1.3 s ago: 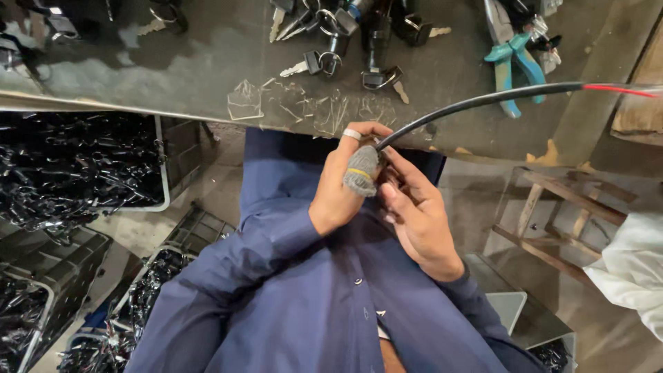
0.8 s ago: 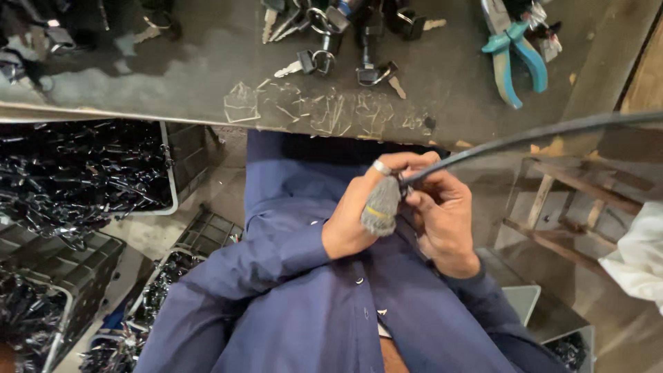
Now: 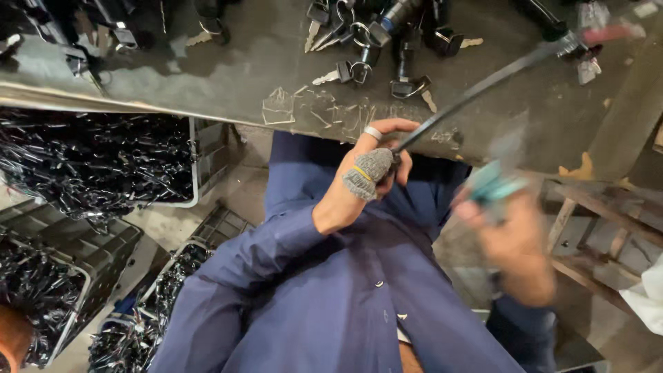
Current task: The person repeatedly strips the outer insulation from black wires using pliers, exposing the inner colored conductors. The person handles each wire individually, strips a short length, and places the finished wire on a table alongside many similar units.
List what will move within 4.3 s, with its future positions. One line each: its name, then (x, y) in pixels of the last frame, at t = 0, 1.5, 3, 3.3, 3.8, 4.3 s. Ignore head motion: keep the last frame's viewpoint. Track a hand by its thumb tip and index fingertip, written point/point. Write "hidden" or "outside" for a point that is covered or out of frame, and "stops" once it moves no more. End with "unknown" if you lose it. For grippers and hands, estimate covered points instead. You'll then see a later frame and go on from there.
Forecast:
teal-handled pliers: (494, 184) (417, 179) (415, 193) (410, 185) (419, 187) (485, 68)
ignition switch with black cable: (456, 104) (432, 114) (464, 135) (455, 122) (456, 114) outside
left hand: (391, 155)/(408, 125) (368, 181)/(371, 152) (407, 220)/(411, 186) (400, 204)/(406, 156) (364, 204)/(366, 160) outside
right hand: (454, 197)/(467, 178) (425, 194)/(421, 171) (391, 198)/(386, 179) (391, 190)/(384, 167) (414, 200)/(411, 179) (486, 99)/(509, 52)

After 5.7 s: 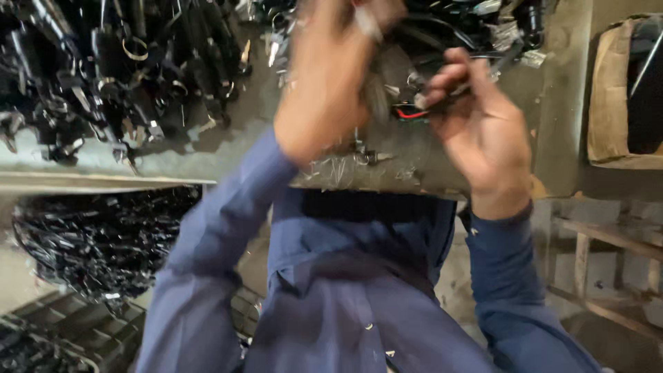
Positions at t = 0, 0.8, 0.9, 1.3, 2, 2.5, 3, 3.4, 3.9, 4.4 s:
teal-handled pliers: hidden (421, 104) (421, 104) (421, 104) (421, 104) (421, 104) (421, 104) (421, 104) (420, 107) (402, 231)
ignition switch with black cable: (430, 107) (462, 213) (468, 203) (449, 197) (440, 188) (425, 198) (398, 182) (427, 195) (399, 137) (422, 190)
left hand: (394, 93)/(420, 31) (408, 257)/(423, 227) (405, 253)/(417, 230) (398, 236)/(401, 225) (372, 224)/(376, 196) (375, 234)/(383, 205) (367, 209)/(368, 193) (389, 222)/(390, 205) (373, 192)/(369, 178) (374, 197)/(382, 186)
right hand: (485, 63)/(454, 61) (571, 139)/(537, 169) (589, 137)/(551, 173) (559, 150)/(531, 162) (415, 209)/(419, 193) (388, 220)/(392, 212) (382, 231)/(375, 207) (391, 235)/(384, 218) (423, 146)/(446, 119) (408, 264)/(406, 227)

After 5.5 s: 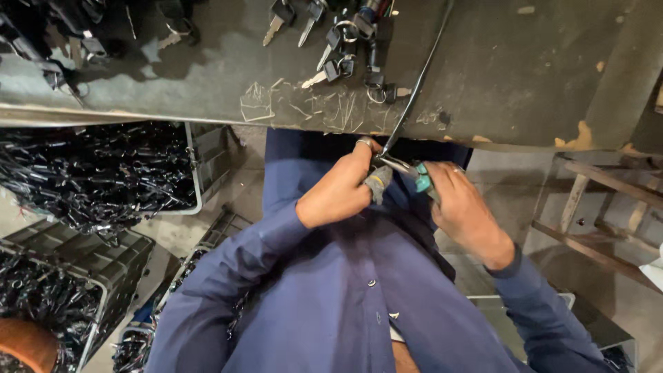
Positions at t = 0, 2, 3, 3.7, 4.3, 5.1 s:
teal-handled pliers: (422, 177) (520, 48) (602, 3) stops
ignition switch with black cable: hidden hidden (591, 154) (499, 126) (496, 146) (467, 109)
right hand: (438, 196)/(425, 163) (523, 99)/(535, 63) outside (443, 149)/(444, 132) (425, 164)/(431, 154) (406, 170)/(407, 144)

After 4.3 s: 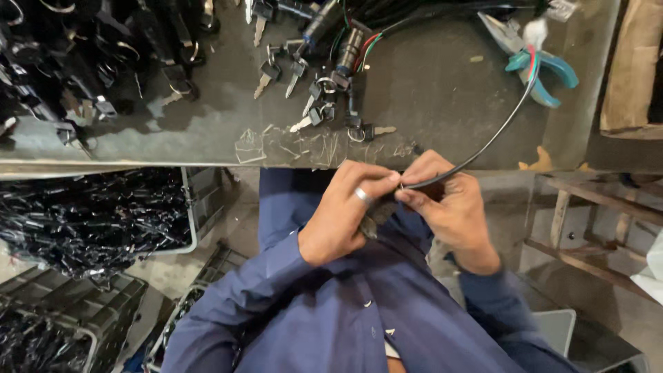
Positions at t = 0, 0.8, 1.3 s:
ignition switch with black cable: (456, 170) (429, 139) (423, 115)
left hand: (383, 212)/(397, 177) (380, 175)/(383, 151) (360, 162)/(371, 135)
right hand: (396, 190)/(402, 181) (383, 195)/(381, 172) (509, 119)/(547, 73)

